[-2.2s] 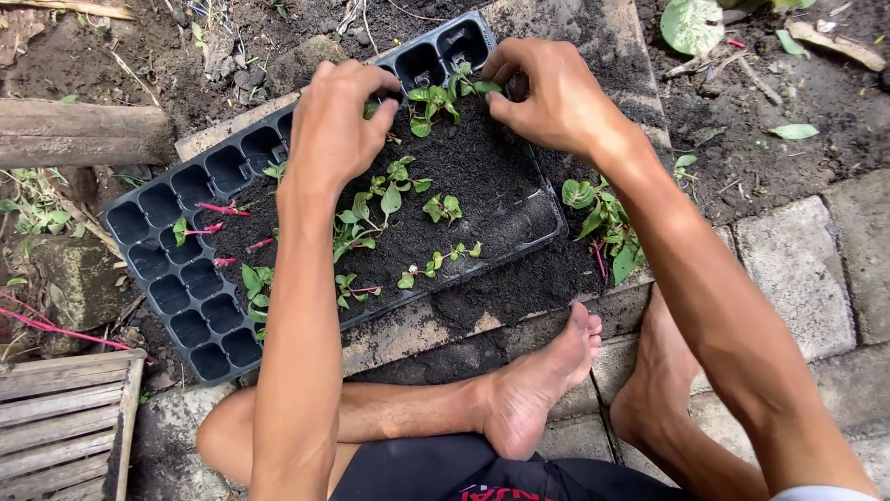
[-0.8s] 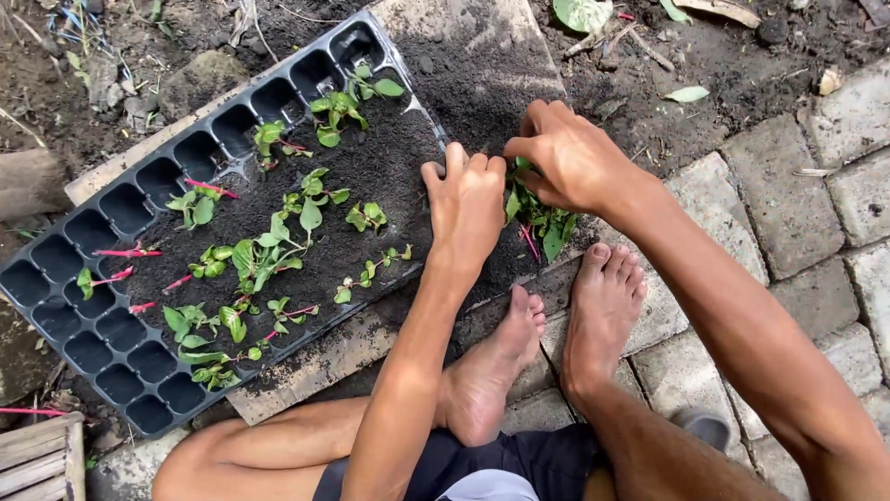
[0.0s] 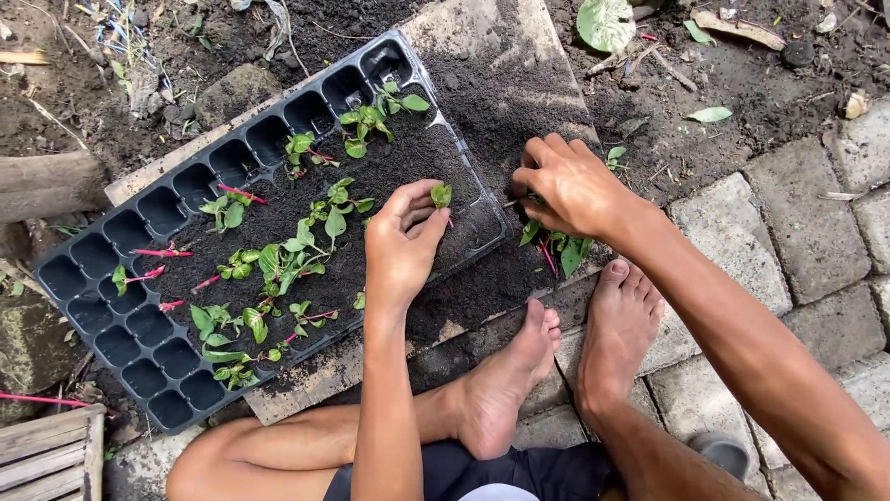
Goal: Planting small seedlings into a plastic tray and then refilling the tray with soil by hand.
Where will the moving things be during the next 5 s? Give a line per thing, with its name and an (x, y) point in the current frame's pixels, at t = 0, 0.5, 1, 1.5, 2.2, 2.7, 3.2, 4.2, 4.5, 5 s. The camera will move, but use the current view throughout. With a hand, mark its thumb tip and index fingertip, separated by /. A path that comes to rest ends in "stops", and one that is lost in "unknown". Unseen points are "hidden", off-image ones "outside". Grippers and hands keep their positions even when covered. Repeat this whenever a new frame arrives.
small seedling with folded leaf: (441, 198) (356, 167) (371, 166) (377, 173) (395, 158) stops
red-stemmed seedling with curled leaves: hidden hidden hidden hidden hidden hidden (554, 231) (469, 247) (467, 250) (465, 255)
left hand: (447, 210)/(442, 182) (362, 183)/(353, 147) (370, 185)/(358, 143) (372, 191)/(363, 154) (518, 243)/(520, 226) (555, 264)/(545, 259) (546, 256)/(548, 223) (474, 256)/(459, 231) (471, 259)/(456, 234) (469, 262)/(457, 240)
right hand: (526, 204)/(526, 190) (453, 175)/(460, 166) (438, 153)/(444, 152) (421, 158)/(425, 158) (552, 188)/(551, 183) (552, 224)/(563, 210) (568, 188)/(563, 179) (530, 205)/(549, 204) (543, 205)/(548, 198) (557, 201)/(539, 191)

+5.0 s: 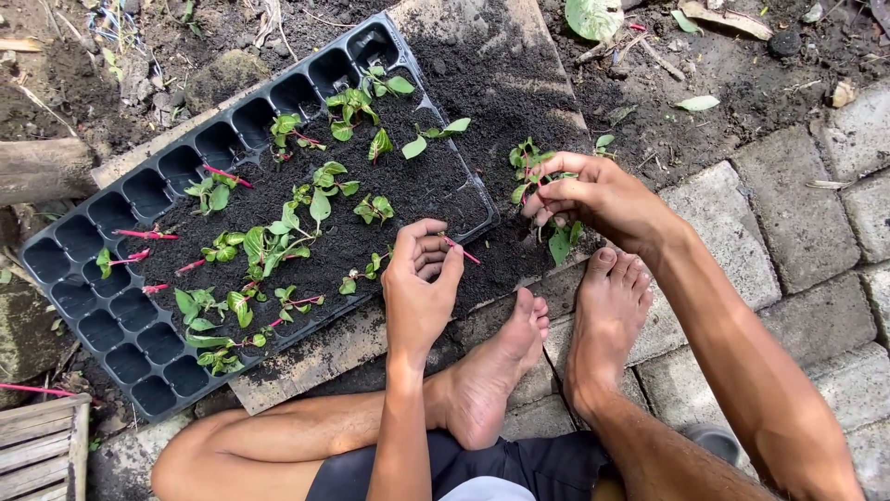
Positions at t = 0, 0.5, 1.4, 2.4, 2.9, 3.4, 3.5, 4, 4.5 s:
red-stemmed seedling with curled leaves: (452, 244) (376, 201) hidden (380, 203) stops
tiny round-leaved seedling: (534, 181) (448, 178) (431, 188) (441, 172) stops
small pink-stemmed seedling: hidden hidden hidden hidden (544, 158) (440, 179) (430, 199) (417, 240) (419, 226)
large broad-leaved seedling: hidden hidden hidden (573, 186) (573, 186) (523, 188) (524, 191) (522, 197) (474, 209)
left hand: (456, 251)/(444, 228) (373, 203)/(373, 190) (396, 199)/(398, 194) (543, 195)/(526, 182) (515, 186)/(516, 179) (440, 223)/(430, 195) (435, 227)/(419, 196) (412, 230)/(404, 214) (420, 233)/(422, 209)
right hand: (544, 190)/(527, 180) (455, 188)/(453, 175) (439, 185)/(445, 176) (549, 233)/(565, 232) (558, 225)/(566, 227) (551, 223)/(556, 204) (546, 220)/(554, 196) (545, 206)/(541, 194) (492, 216)/(480, 201)

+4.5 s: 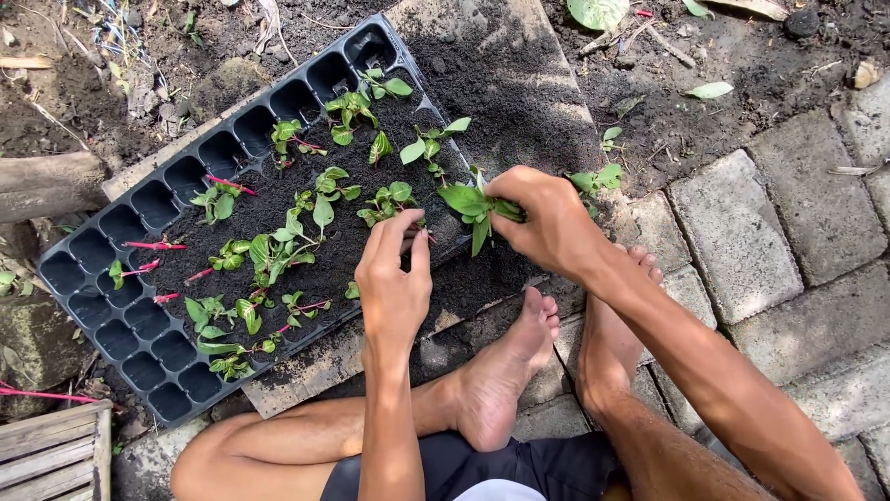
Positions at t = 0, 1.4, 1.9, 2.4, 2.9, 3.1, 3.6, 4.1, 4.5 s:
large broad-leaved seedling: (476, 207) (451, 210) (451, 211) (459, 198) (464, 215) (459, 215) (460, 212) stops
left hand: (422, 234)/(423, 210) (430, 240)/(437, 217) (432, 239)/(436, 214) stops
right hand: (495, 214)/(482, 200) (471, 229)/(467, 213) (472, 224)/(469, 212) (473, 206)/(464, 195) (475, 228)/(467, 215) (478, 224)/(469, 216) (482, 223)/(477, 212) (473, 216)/(472, 210) (475, 214)/(468, 209)

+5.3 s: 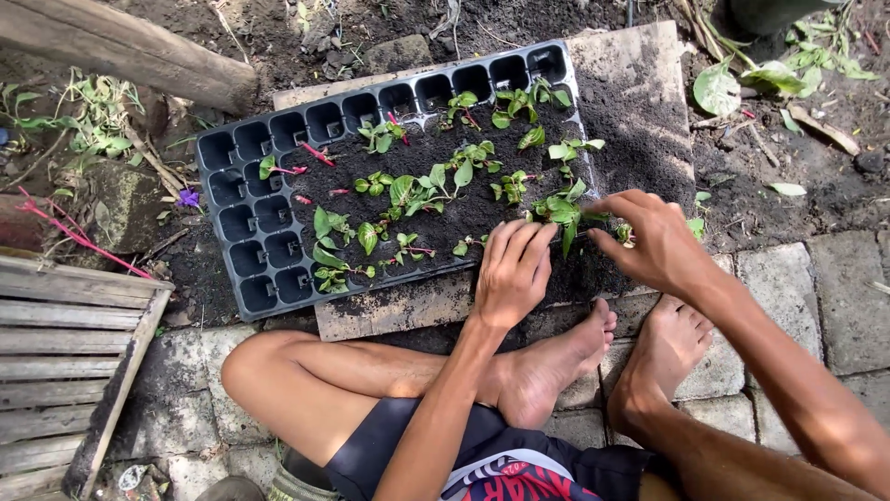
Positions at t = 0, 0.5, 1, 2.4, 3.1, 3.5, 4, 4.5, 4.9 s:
small pink-stemmed seedling: hidden (522, 221) (522, 221) (522, 221) (522, 221) (522, 221) (522, 221) (532, 222) (577, 201)
large broad-leaved seedling: (563, 212) (563, 212) (563, 212) (564, 203) (632, 226) (634, 229) hidden hidden hidden
bushy yellow-green seedling: (331, 274) (331, 274) (331, 274) (362, 270) (600, 253) (602, 257) hidden hidden hidden
left hand: (547, 244)/(555, 223) (422, 284)/(428, 273) (253, 287)/(233, 277) (366, 278)/(351, 266) (611, 257)/(608, 237) (602, 277)/(600, 240) (371, 297)/(366, 281) (344, 291)/(342, 285) (414, 279)/(415, 269)
right hand: (594, 233)/(588, 216) (643, 262)/(620, 223) (564, 230)/(557, 201) (574, 235)/(563, 203) (649, 246)/(657, 230) (643, 270)/(645, 220) (591, 258)/(582, 224) (539, 236)/(534, 234) (589, 231)/(589, 224)

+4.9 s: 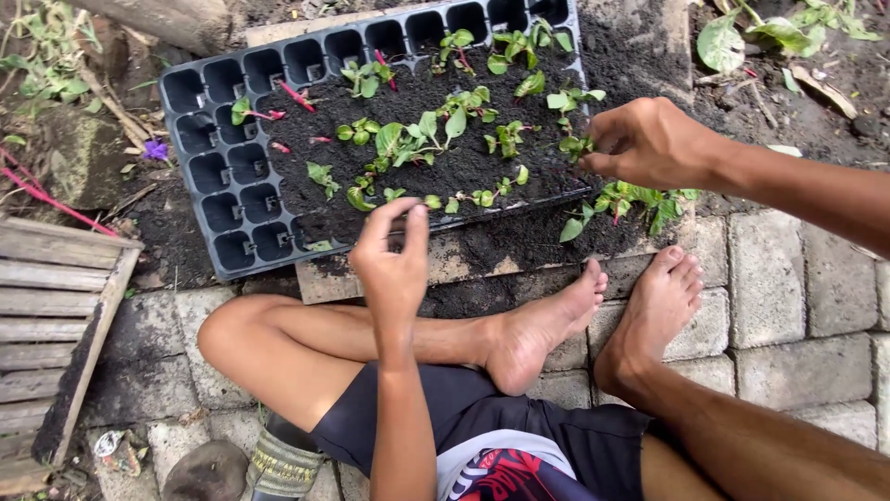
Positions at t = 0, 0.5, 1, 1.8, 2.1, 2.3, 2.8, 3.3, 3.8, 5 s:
thin purple-stemmed seedling: (391, 204) (391, 204) (391, 204) (391, 204) (391, 204) (391, 204) (391, 204) (391, 204) (391, 204) (393, 223)
left hand: (418, 210)/(419, 200) (573, 213)/(565, 181) (370, 238)/(349, 218) (373, 233)/(375, 223) (369, 234)/(357, 216) (433, 224)/(417, 201) (588, 222)/(589, 192) (619, 213)/(631, 182) (550, 217)/(553, 198) (394, 220)/(395, 210)
right hand: (594, 168)/(593, 163) (631, 178)/(632, 157) (548, 191)/(547, 179) (508, 185)/(499, 186) (519, 191)/(512, 184) (582, 201)/(592, 186) (627, 198)/(623, 152) (635, 206)/(643, 158) (600, 186)/(599, 158) (476, 191)/(473, 191)

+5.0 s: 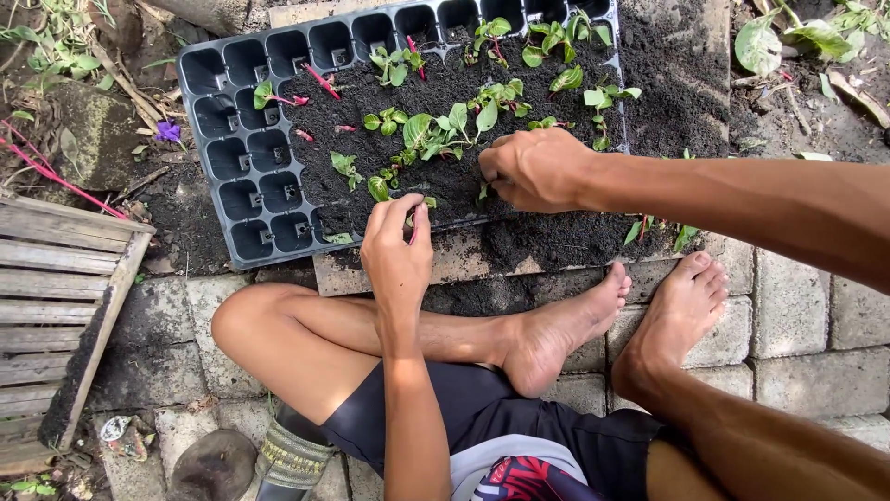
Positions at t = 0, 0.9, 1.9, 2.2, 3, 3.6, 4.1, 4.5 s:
seedling with two pale oval leaves: (609, 95) (609, 95) (577, 110) (581, 107) (593, 105) (593, 105) hidden hidden
left hand: (422, 208)/(424, 198) (651, 231)/(646, 192) (394, 200)/(361, 178) (384, 204)/(350, 183) (671, 221)/(663, 202) (515, 207)/(518, 189) (399, 185)/(390, 175) (399, 175)/(395, 174)
right hand: (505, 181)/(500, 181) (678, 175)/(683, 161) (602, 136)/(588, 133) (607, 134)/(599, 128) (687, 180)/(678, 176) (618, 157)/(612, 150) (582, 140)/(570, 134) (581, 132)/(572, 128)

